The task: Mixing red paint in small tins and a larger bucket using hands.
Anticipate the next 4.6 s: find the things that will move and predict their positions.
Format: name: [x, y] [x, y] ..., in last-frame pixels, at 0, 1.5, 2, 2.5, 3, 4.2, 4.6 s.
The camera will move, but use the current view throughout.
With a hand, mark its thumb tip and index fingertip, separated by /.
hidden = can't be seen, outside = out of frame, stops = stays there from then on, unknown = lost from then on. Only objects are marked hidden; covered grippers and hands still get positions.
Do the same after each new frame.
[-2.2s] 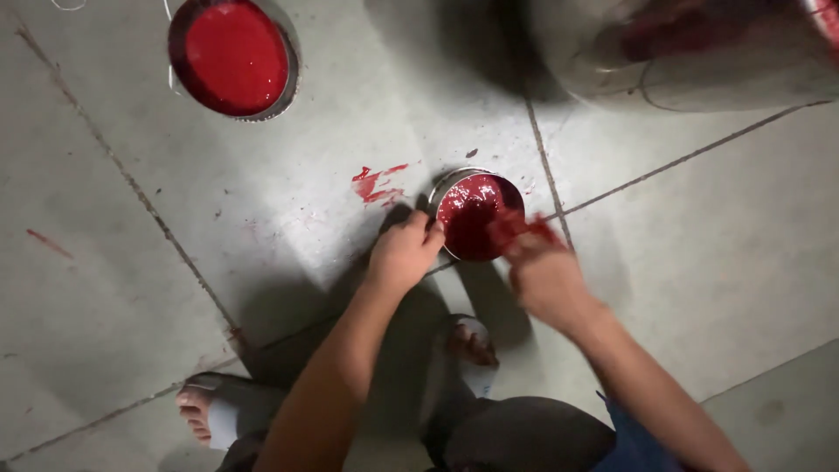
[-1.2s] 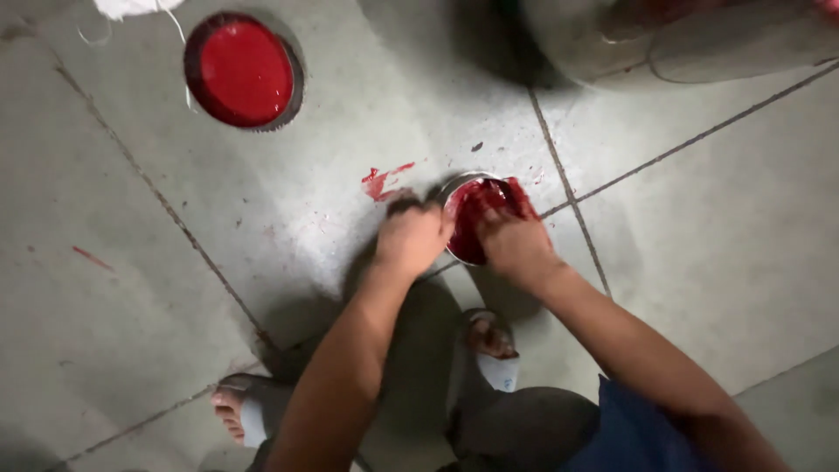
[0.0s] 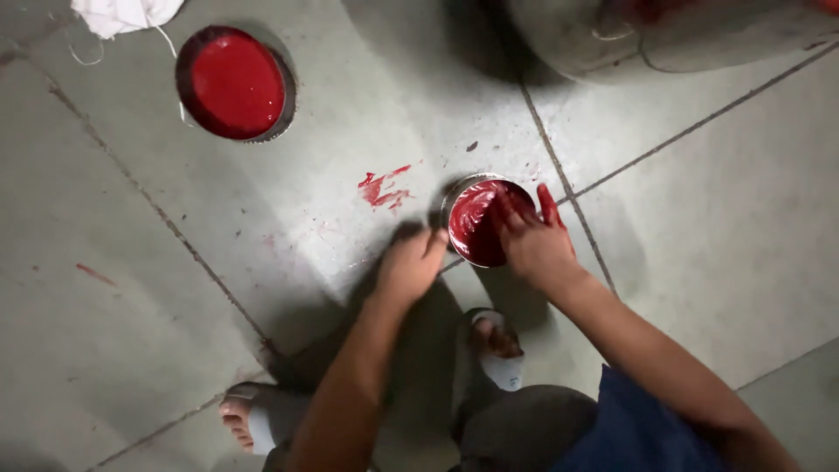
left hand: [443, 232]/[441, 247] [441, 258]/[446, 271] [436, 261]/[442, 273] [432, 263]/[437, 273] [435, 265]/[438, 278] [428, 253]/[434, 267] [454, 255]/[428, 229]
right hand: [509, 245]/[497, 217] [508, 274]/[496, 242] [536, 210]/[538, 224] [503, 239]/[502, 232] [501, 251]/[482, 237] [527, 277]/[496, 249] [530, 223]/[528, 241]

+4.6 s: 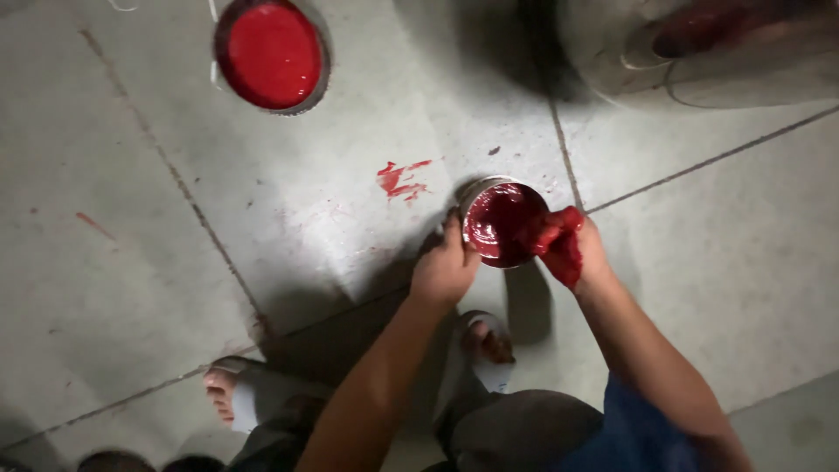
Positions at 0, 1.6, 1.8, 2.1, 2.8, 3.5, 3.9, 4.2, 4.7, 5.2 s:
shiny steel tin of red paint: [503, 222] [168, 333] stops
dark metal tin of red paint: [271, 54] [350, 135] [415, 181] [480, 209] [475, 208] [471, 198] [482, 200] [474, 208] [476, 210] [481, 214]
left hand: [473, 245]/[450, 217] [321, 171]/[291, 140] [383, 207]/[364, 169] [449, 241]/[435, 217] [446, 239]/[442, 246] [445, 239]/[451, 253] [447, 197]/[432, 208] [448, 247]/[452, 264] [442, 212]/[427, 224] [433, 221]/[428, 226]
right hand: [553, 220]/[549, 237] [814, 191]/[823, 144] [710, 201]/[735, 152] [504, 266]/[481, 225] [481, 240]/[467, 216] [484, 242]/[465, 209] [481, 240]/[468, 220] [477, 251]/[461, 218] [479, 250]/[473, 232] [494, 244]/[481, 213]

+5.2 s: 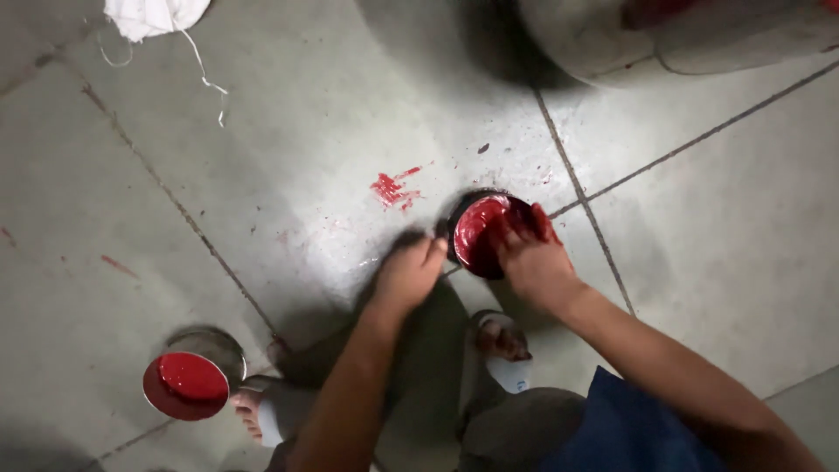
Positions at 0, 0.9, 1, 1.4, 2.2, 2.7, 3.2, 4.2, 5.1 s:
left hand: [443, 242]/[439, 245] [459, 228]/[443, 236] [459, 240]/[445, 251] [462, 266]/[458, 284] [451, 250]/[437, 260] [466, 277]/[471, 287] [456, 275]/[462, 281] stops
right hand: [509, 260]/[492, 228] [493, 275]/[467, 241] [504, 261]/[497, 244] [506, 260]/[498, 239] [513, 267]/[501, 239] [489, 273]/[476, 235] [502, 272]/[491, 246] [481, 303]/[477, 255] [504, 246]/[506, 232]

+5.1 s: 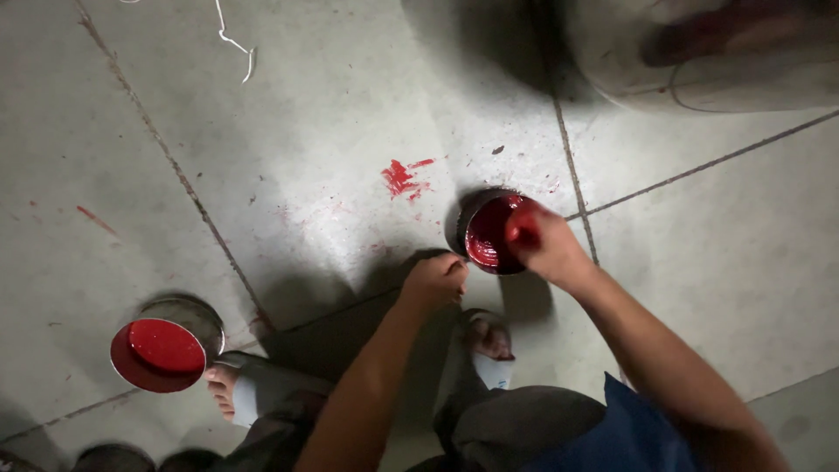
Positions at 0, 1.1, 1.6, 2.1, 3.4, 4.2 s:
right hand: [520, 247]/[524, 233] [529, 262]/[516, 250] [531, 261]/[518, 251] [524, 268]/[512, 255] [550, 220]/[539, 230] [525, 246]/[541, 240]

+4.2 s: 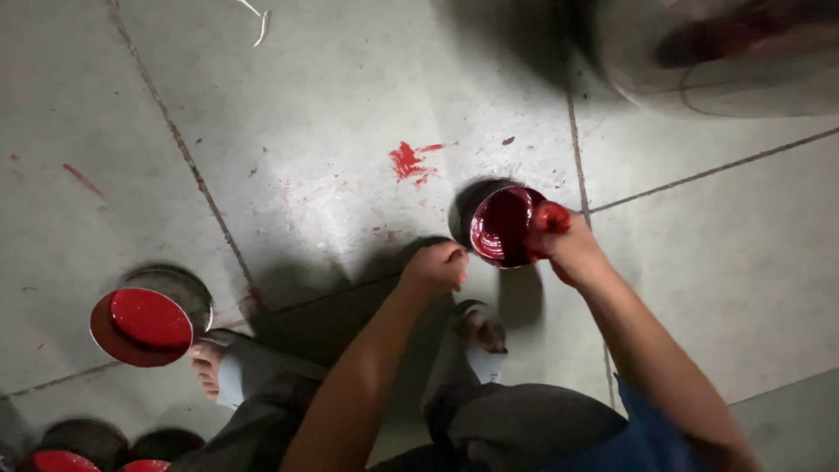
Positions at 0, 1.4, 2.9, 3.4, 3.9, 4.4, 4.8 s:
dark metal tin of red paint: [506, 224] [508, 224] [487, 207] [492, 224] [498, 214] stops
left hand: [464, 256]/[466, 266] [462, 257]/[463, 269] [446, 238]/[444, 249] [452, 250]/[446, 252] [455, 248]/[457, 251] stops
right hand: [534, 238]/[550, 232] [548, 275]/[524, 248] unknown

